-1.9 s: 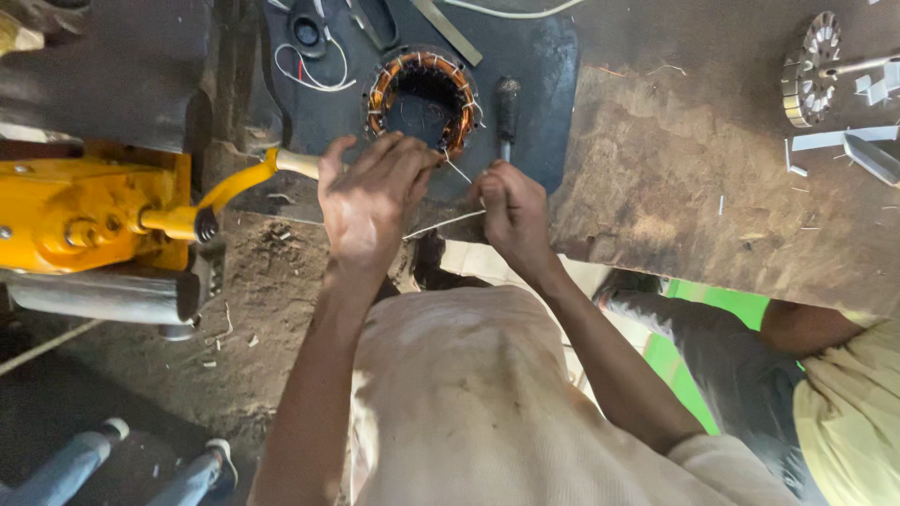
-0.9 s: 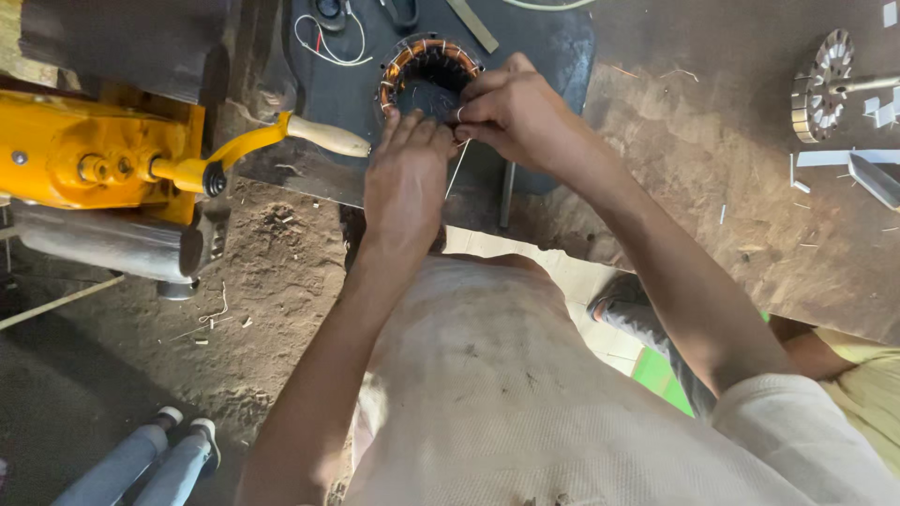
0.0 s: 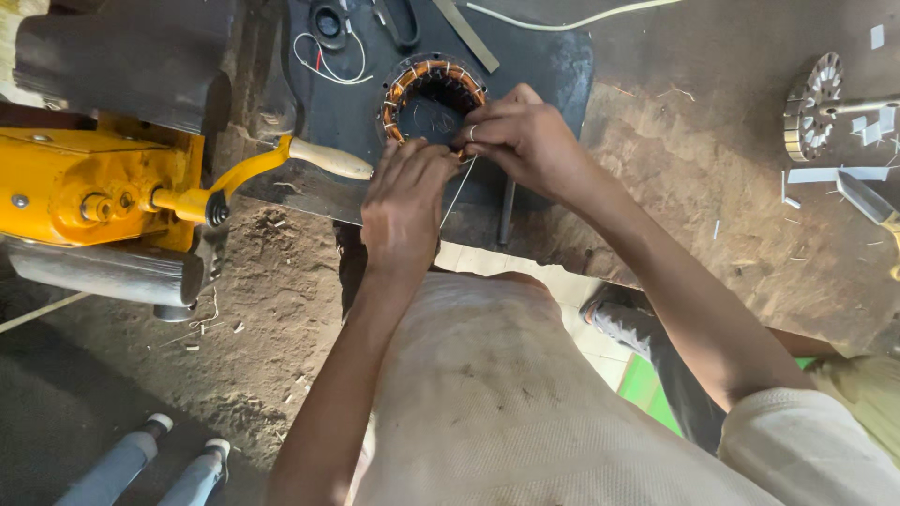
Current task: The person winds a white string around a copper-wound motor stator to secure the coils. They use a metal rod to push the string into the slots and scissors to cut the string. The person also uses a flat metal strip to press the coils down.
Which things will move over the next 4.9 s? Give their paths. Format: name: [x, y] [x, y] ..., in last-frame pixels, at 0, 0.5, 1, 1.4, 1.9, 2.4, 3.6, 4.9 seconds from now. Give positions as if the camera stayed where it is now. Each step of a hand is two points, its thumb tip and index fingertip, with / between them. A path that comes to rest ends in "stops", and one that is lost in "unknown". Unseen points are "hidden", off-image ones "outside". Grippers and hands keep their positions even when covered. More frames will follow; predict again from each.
copper-wound motor stator: [435, 108] [459, 104] [468, 123] [458, 117] [454, 120] [446, 116] [445, 130] [457, 153]
long white lacing string: [471, 164] [475, 177] [519, 212] [613, 259] [574, 209] [546, 195] [538, 243] hidden
left hand: [450, 172]/[449, 162] [454, 168]/[455, 157] [456, 183]/[456, 168] [451, 175]/[451, 164] [443, 182]/[445, 172] [444, 181]/[443, 170] [430, 192]/[441, 177] [447, 215]/[453, 198]
right hand: [468, 154]/[460, 141] [485, 165]/[475, 147] [582, 200]/[561, 208] [755, 348]/[755, 336] [690, 260]/[685, 237] [592, 217]/[599, 212] [651, 268]/[657, 264] [492, 184]/[456, 153]

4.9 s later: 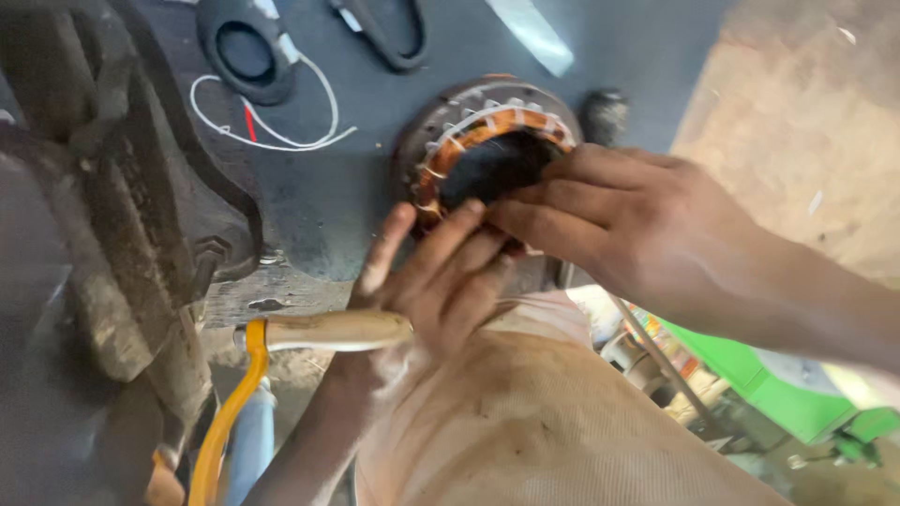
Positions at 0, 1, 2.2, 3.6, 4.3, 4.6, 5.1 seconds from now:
copper-wound motor stator: [489, 164] [518, 207] [482, 219] [488, 177] [502, 203] [485, 165] [498, 166]
long white lacing string: hidden [529, 261] [526, 288] [539, 306] [503, 315] [507, 305] [515, 305]
left hand: [489, 279]/[496, 255] [508, 280]/[517, 273] [466, 287]/[489, 282] [451, 265]/[490, 238] [457, 275]/[491, 273] [466, 253]/[487, 219] [457, 267]/[482, 228]
right hand: [566, 252]/[503, 210] [557, 334]/[562, 350] [585, 276]/[549, 284] [566, 272]/[545, 250] [502, 257]/[520, 259] [513, 256]/[548, 230] [540, 265]/[520, 248]

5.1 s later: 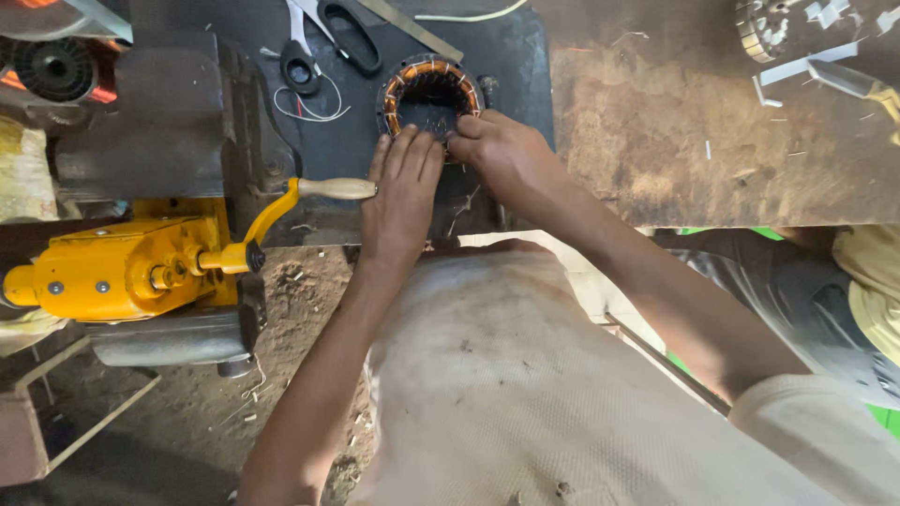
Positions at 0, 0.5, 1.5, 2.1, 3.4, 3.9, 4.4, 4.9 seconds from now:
copper-wound motor stator: [430, 104] [421, 102] [422, 110] [428, 139] [435, 129] [436, 127] [438, 127] [433, 138]
long white lacing string: [470, 197] [479, 175] [589, 177] [480, 102] [425, 107] [481, 117] [510, 229] [480, 210]
left hand: [430, 178]/[435, 146] [427, 166]/[432, 138] [426, 176]/[449, 143] [445, 197]/[440, 173] [449, 218]/[450, 168] [440, 186]/[451, 166] [449, 183]/[453, 158] [445, 187]/[452, 152]
right hand: [473, 162]/[456, 150] [454, 146]/[460, 133] [721, 192]/[729, 180] [499, 136]/[500, 120] [468, 129]/[461, 120] [464, 186]/[479, 190] [630, 313]/[633, 298] [518, 191]/[495, 171]

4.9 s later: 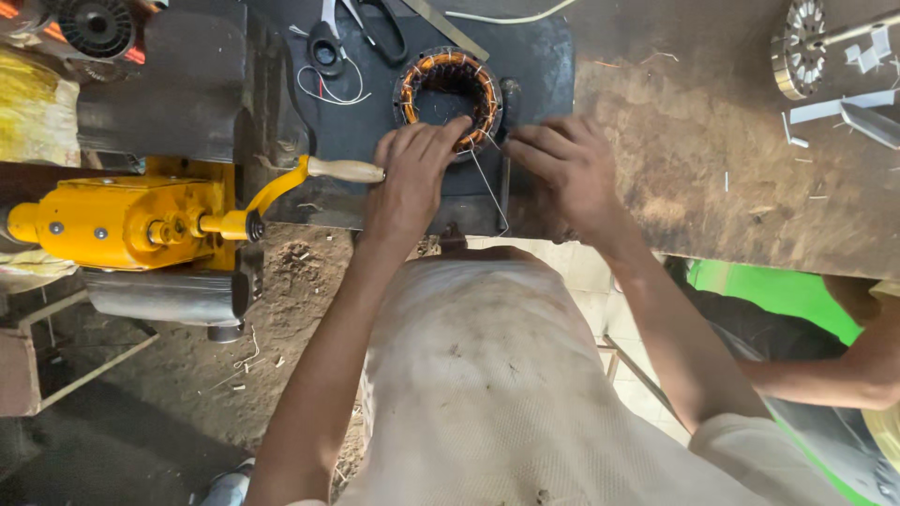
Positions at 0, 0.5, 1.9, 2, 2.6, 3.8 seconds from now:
long white lacing string: [488, 187] [492, 183] [493, 181] [492, 175] [479, 133] [594, 152]
left hand: [454, 156]/[466, 119] [457, 154]/[457, 122] [453, 176]/[482, 151] [448, 178]/[483, 156] [454, 165]/[458, 133] [462, 161]/[467, 143]
right hand: [530, 171]/[509, 146] [471, 143]/[473, 124] [528, 161]/[506, 186] [510, 171]/[499, 190] [477, 150]/[473, 128] [737, 158]/[736, 156]

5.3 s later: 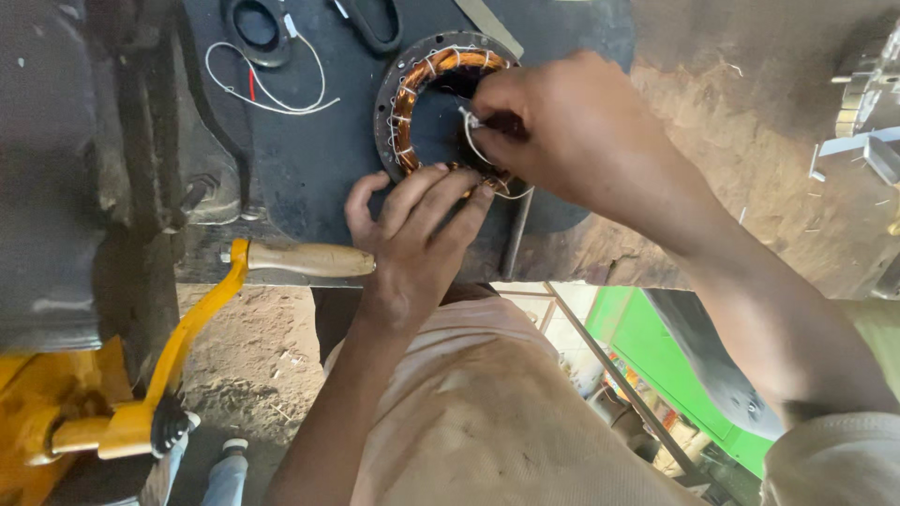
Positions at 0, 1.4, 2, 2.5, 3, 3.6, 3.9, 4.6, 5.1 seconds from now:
copper-wound motor stator: [450, 115] [467, 140] [460, 125] [471, 135] [477, 129] [460, 133] [475, 139] [474, 140] [479, 128]
long white lacing string: [474, 142] [502, 151] [457, 169] [527, 179] [533, 176] [548, 243] [508, 210] [513, 229] [532, 187]
left hand: [475, 216]/[487, 189] [480, 238]/[484, 215] [480, 226]/[491, 208] [483, 222]/[487, 214] [482, 216]/[489, 204] [478, 213]/[488, 205] [490, 209]/[518, 180] [474, 221]/[503, 211] [476, 213]/[492, 202]
right hand: [484, 140]/[492, 124] [508, 167]/[522, 152] [552, 177]/[538, 131] [525, 246]/[547, 251] [512, 224]/[538, 215] [595, 269]/[618, 245] [509, 236]/[512, 257] [582, 217]/[543, 238] [515, 212]/[518, 183]

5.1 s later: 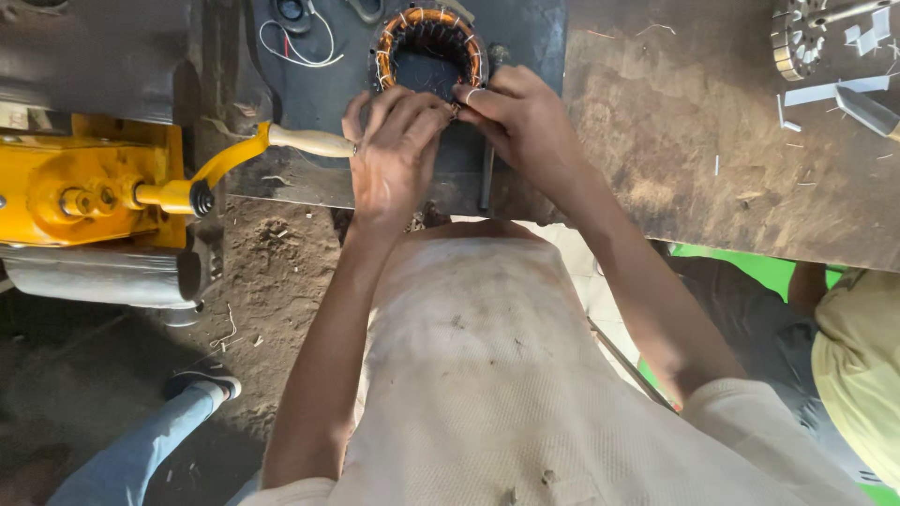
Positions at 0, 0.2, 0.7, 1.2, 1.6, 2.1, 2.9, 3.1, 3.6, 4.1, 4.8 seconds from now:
copper-wound motor stator: [429, 58] [428, 59] [420, 55] [416, 62] [423, 60] [426, 55] [424, 76] [428, 69] [418, 66] [422, 76] [423, 85]
long white lacing string: [470, 96] [467, 96] [456, 109] [471, 135] [496, 146] [467, 137] [482, 122] [474, 120] [469, 125] [475, 130] [491, 125]
left hand: [439, 127]/[446, 112] [437, 130]/[447, 114] [438, 118]/[440, 103] [436, 125]/[437, 105] [440, 125]/[445, 105] [443, 124]/[447, 103] [433, 132]/[442, 109] [442, 138]/[440, 97] [444, 129]/[440, 95] [449, 149]/[453, 142] [458, 153]/[456, 145]
right hand: [463, 120]/[459, 91] [462, 109]/[456, 89] [519, 124]/[493, 138] [502, 125]/[495, 134] [605, 136]/[577, 139] [457, 151]/[465, 172] [474, 130]/[497, 103] [469, 131]/[489, 87] [466, 137]/[480, 95] [470, 139]/[476, 100] [468, 136]/[488, 108]

